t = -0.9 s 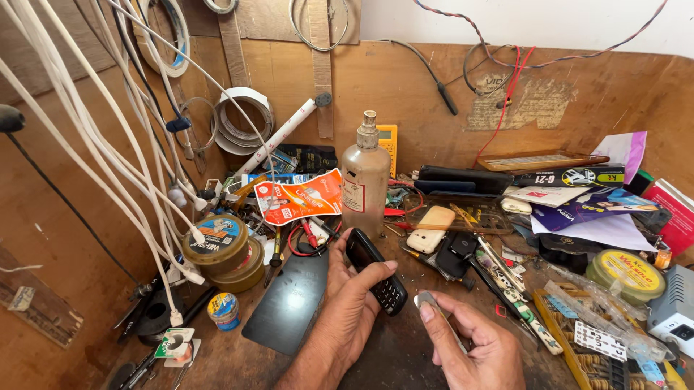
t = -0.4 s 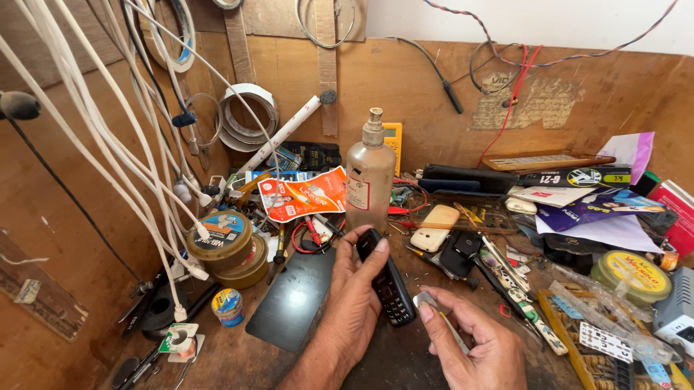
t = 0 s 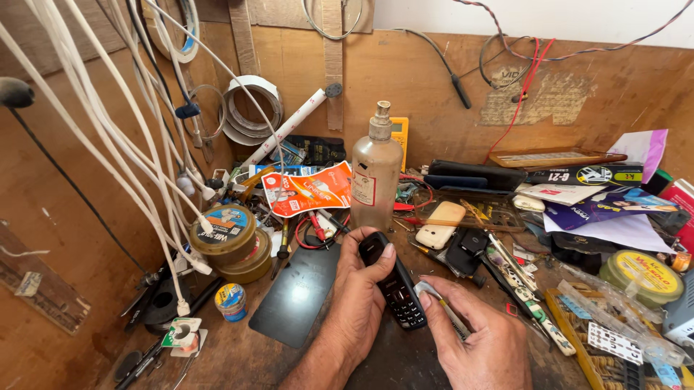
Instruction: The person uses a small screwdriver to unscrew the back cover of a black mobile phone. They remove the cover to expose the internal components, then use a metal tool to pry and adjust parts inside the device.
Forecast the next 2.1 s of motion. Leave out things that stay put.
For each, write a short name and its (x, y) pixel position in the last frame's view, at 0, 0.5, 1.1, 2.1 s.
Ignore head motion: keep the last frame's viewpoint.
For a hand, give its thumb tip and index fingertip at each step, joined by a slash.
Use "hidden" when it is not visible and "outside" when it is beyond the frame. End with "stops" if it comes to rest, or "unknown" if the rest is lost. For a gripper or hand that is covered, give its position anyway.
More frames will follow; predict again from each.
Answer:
black keypad mobile phone: (393, 282) (390, 279) (393, 283) (405, 272)
flat metal pry tool: (441, 307) (432, 305) (440, 300) (451, 296)
left hand: (391, 246)/(377, 233) (388, 245)/(375, 233) (406, 259)/(376, 239) (407, 236)/(391, 227)
right hand: (421, 294)/(428, 273) (416, 293)/(421, 276) (432, 286)/(426, 287) (437, 294)/(439, 289)

